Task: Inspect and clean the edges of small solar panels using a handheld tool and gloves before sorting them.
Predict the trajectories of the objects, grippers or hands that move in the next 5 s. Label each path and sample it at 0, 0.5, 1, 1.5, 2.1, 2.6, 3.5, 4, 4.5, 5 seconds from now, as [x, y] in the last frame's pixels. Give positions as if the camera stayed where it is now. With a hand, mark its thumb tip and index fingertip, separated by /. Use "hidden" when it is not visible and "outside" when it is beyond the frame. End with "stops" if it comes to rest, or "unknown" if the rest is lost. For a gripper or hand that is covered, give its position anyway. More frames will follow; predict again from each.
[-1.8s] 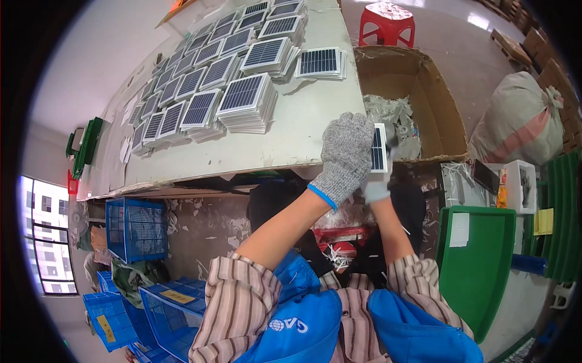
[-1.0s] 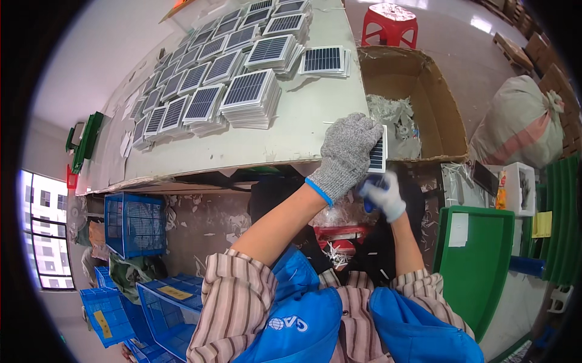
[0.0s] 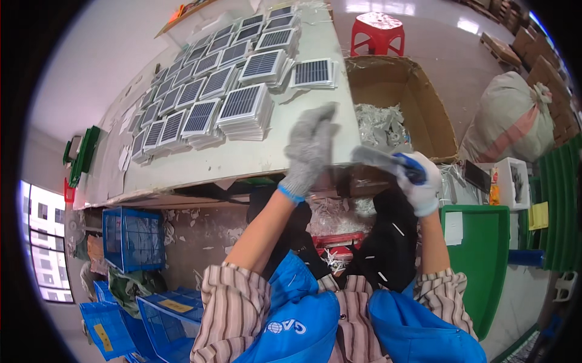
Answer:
small white-edged solar panel: [377, 159] [461, 197] [455, 227] stops
small white-edged solar panel: [312, 73] [312, 73] [312, 73] [318, 73] [317, 92] [318, 99] [368, 145] [360, 154] stops
flat metal trimming knife: [406, 163] [487, 210] [482, 222] [402, 233] [399, 184] [402, 179] [380, 169] [378, 156] [374, 143] [371, 129]
left hand: [339, 130]/[343, 115] [385, 215]/[379, 209] [363, 101]/[362, 90] [344, 84]/[324, 71] [324, 113]/[314, 81] [325, 109]/[326, 92] [364, 135]/[363, 123] [355, 137]/[354, 124] [355, 143]/[361, 132] [364, 139]/[357, 124]
right hand: [401, 170]/[400, 157] [469, 211]/[471, 216] [472, 228]/[479, 223] [400, 241]/[392, 244] [393, 195]/[381, 199] [392, 188]/[385, 189] [353, 164]/[372, 151] [356, 157]/[356, 153] [335, 219]/[337, 210] [367, 148]/[353, 145]

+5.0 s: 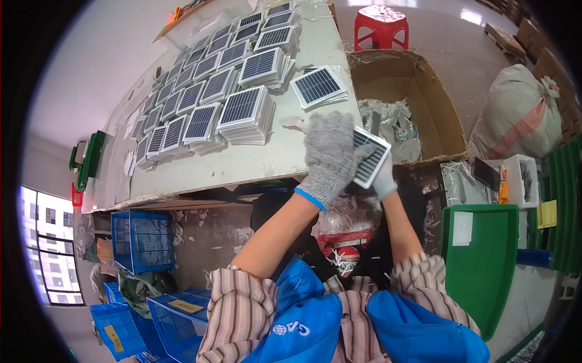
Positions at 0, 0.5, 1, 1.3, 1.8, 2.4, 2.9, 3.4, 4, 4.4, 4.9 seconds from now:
small white-edged solar panel: [364, 156] [363, 157] [363, 158] [359, 157] [365, 154] [370, 159] [466, 209] [461, 225] stops
small white-edged solar panel: [317, 86] [317, 86] [317, 86] [317, 86] [317, 86] [317, 86] [323, 83] [353, 145] [372, 157] [376, 152] [370, 158]
flat metal trimming knife: [376, 129] [379, 145] [380, 159] [381, 168] [386, 180] [451, 191] [493, 199] [485, 202] [383, 179] hidden hidden
left hand: [369, 142]/[361, 126] [361, 147]/[361, 132] [361, 145]/[365, 132] [353, 149]/[346, 135] [362, 145]/[361, 130] [365, 142]/[362, 111] [328, 93]/[317, 75] [342, 159]/[348, 134] [360, 142]/[363, 132] [369, 139]/[369, 125] [364, 142]/[368, 131]
right hand: [373, 149]/[358, 146] [341, 215]/[345, 208] [369, 135]/[352, 130] [364, 176]/[366, 170] [362, 190]/[379, 175] [377, 161]/[381, 147] [478, 209]/[478, 214] [468, 208]/[471, 210] [355, 193]/[356, 189] [359, 152]/[373, 141] [352, 145]/[361, 133]

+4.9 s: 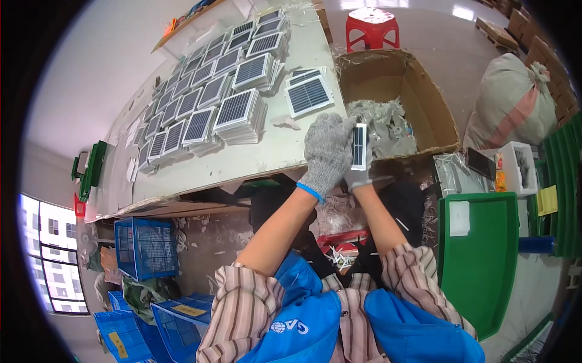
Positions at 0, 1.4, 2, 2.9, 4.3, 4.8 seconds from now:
small white-edged solar panel: [352, 147] [336, 150] [339, 149] [340, 150] [466, 190] [462, 216]
small white-edged solar panel: [308, 96] [308, 96] [308, 96] [308, 96] [309, 87] [338, 141]
flat metal trimming knife: hidden [373, 164] [377, 174] [374, 163] [488, 189] [481, 190]
left hand: [349, 136]/[352, 126] [348, 144]/[338, 129] [350, 144]/[350, 128] [347, 147]/[354, 130] [309, 95]/[308, 83] [343, 150]/[341, 128]
right hand: [341, 142]/[349, 130] [360, 162]/[357, 157] [353, 183]/[365, 168] [351, 179]/[352, 171] [473, 199]/[479, 206] [467, 198]/[473, 197]

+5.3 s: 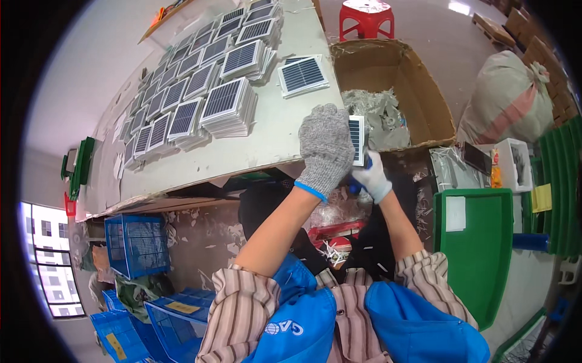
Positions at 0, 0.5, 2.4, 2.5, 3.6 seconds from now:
right hand: [346, 167]/[349, 162] [343, 130]/[342, 120] [352, 136]/[356, 129] [350, 133]/[351, 128] [345, 127]/[352, 122]

